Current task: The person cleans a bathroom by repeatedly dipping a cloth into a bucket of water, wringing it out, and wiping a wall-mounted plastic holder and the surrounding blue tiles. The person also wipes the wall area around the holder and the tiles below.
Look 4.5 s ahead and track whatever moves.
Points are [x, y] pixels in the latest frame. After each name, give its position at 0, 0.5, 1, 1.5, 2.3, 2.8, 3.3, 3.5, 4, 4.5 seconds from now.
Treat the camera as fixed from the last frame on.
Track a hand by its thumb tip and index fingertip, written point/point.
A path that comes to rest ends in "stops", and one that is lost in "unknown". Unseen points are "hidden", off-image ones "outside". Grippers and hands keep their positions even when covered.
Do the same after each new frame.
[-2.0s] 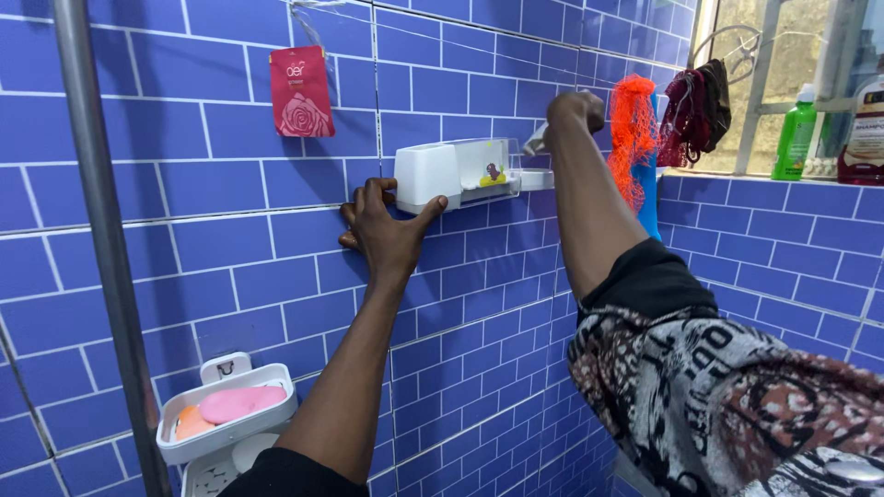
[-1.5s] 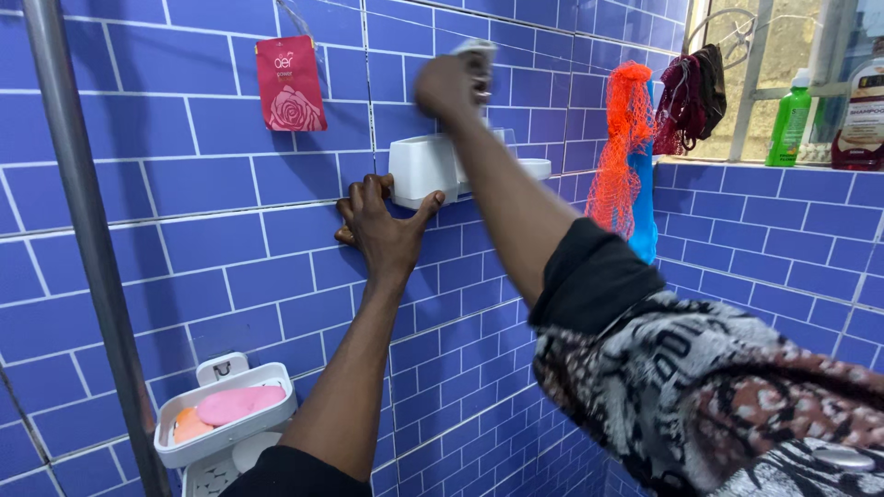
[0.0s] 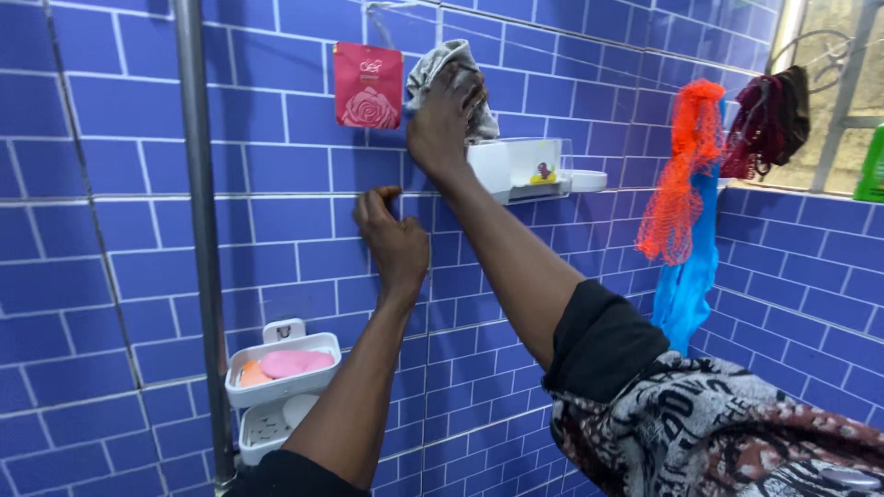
grey-white cleaning cloth: [453, 83] [420, 256] [398, 142] [387, 238] [524, 56] [606, 90] [575, 95] [606, 111] [594, 219] [608, 160]
left hand: [410, 223]/[395, 187] [371, 242]/[354, 197] [344, 246]/[332, 202] [345, 242]/[339, 205] [381, 227]/[349, 190] [438, 261]/[365, 202] [441, 259]/[366, 203] [445, 262]/[371, 201] [448, 264]/[380, 201] [452, 263]/[377, 206]
right hand: [422, 114]/[453, 64] [395, 279]/[387, 246] [384, 164]/[389, 115] [354, 269]/[363, 221] [485, 66]/[490, 45] [577, 97]/[568, 105] [551, 98]/[554, 87] [583, 106]/[585, 91] [593, 223]/[586, 199] [582, 183]/[600, 150]

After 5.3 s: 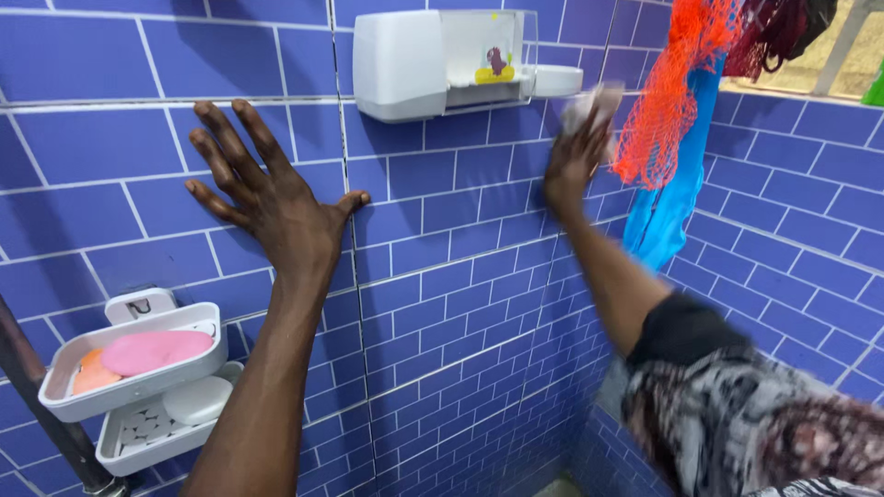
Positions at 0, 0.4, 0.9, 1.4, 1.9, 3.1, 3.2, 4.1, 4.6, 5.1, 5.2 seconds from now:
grey-white cleaning cloth: [591, 117] [502, 149] [336, 202] [587, 179] [344, 258] [505, 318] [456, 349] [377, 406] [540, 303] [591, 136] [599, 104]
left hand: [367, 198]/[233, 114] [365, 197]/[232, 122] [269, 195]/[222, 131] [311, 204]/[240, 135] [304, 208]/[235, 134] [288, 430]/[330, 372] [272, 496]/[314, 458] outside [347, 462]/[368, 426] [375, 299]/[377, 249] [380, 291]/[375, 231]
right hand: [561, 144]/[571, 119] [467, 173]/[500, 145] [317, 257]/[295, 207] [555, 184]/[576, 167] [294, 303]/[322, 255] [475, 298]/[473, 317] [430, 326]/[421, 345] [445, 369]/[398, 421] [558, 257]/[544, 281] [556, 148]/[573, 124] [563, 121]/[583, 95]

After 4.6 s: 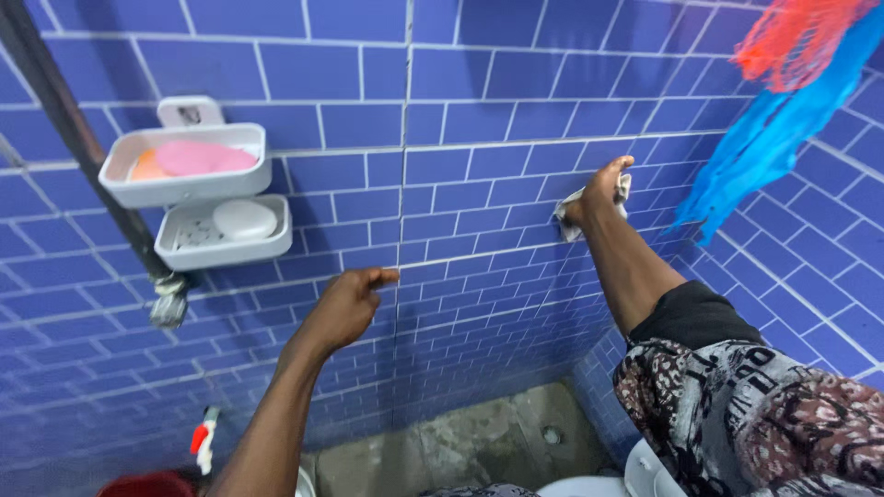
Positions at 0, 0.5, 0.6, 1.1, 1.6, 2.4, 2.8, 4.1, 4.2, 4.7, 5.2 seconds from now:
grey-white cleaning cloth: [591, 207] [723, 5] outside outside outside outside outside outside outside hidden outside
left hand: [371, 301]/[394, 277] [420, 146]/[432, 88] [428, 139]/[433, 64] [424, 142]/[434, 50] [463, 179]/[435, 46] [398, 58]/outside [377, 41]/outside outside outside unknown
right hand: [628, 157]/[602, 186] [670, 16]/outside outside outside outside outside outside outside outside unknown

